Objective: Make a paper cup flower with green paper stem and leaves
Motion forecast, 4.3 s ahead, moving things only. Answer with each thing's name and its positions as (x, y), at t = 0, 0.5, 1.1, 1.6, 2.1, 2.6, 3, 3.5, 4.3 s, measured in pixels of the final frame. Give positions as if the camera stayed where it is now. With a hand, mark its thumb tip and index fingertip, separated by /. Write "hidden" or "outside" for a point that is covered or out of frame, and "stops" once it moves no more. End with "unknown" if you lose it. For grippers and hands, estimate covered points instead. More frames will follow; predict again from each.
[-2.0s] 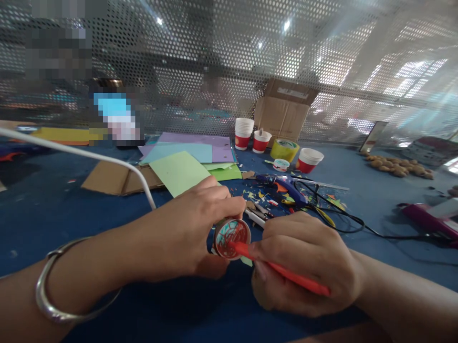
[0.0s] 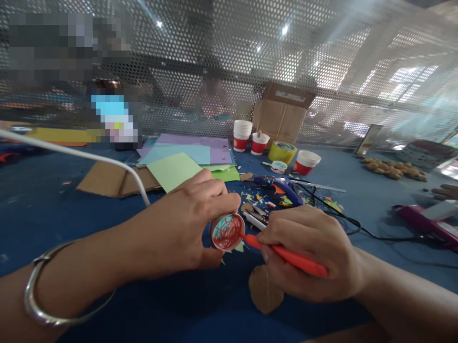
paper cup flower with green stem: (228, 232) (229, 236) (234, 239) (231, 213) (239, 206) (239, 200) (236, 205) (240, 220) (230, 221)
red marker pen: (286, 255) (282, 252) (281, 261) (279, 191) (277, 188) (278, 185) (277, 185) (273, 186) (266, 187)
left hand: (222, 246)/(225, 222) (221, 252)/(227, 230) (224, 255)/(233, 232) (225, 227)/(235, 199) (234, 220)/(249, 183) (245, 199)/(233, 196) (243, 201)/(234, 197) (253, 212)/(249, 212) (237, 212)/(227, 206)
right hand: (268, 247)/(271, 260) (263, 244)/(261, 251) (261, 248)/(256, 252) (260, 199)/(254, 185) (251, 203)/(254, 184) (251, 202)/(256, 181) (254, 194)/(256, 181) (252, 196)/(253, 182) (262, 199)/(252, 192)

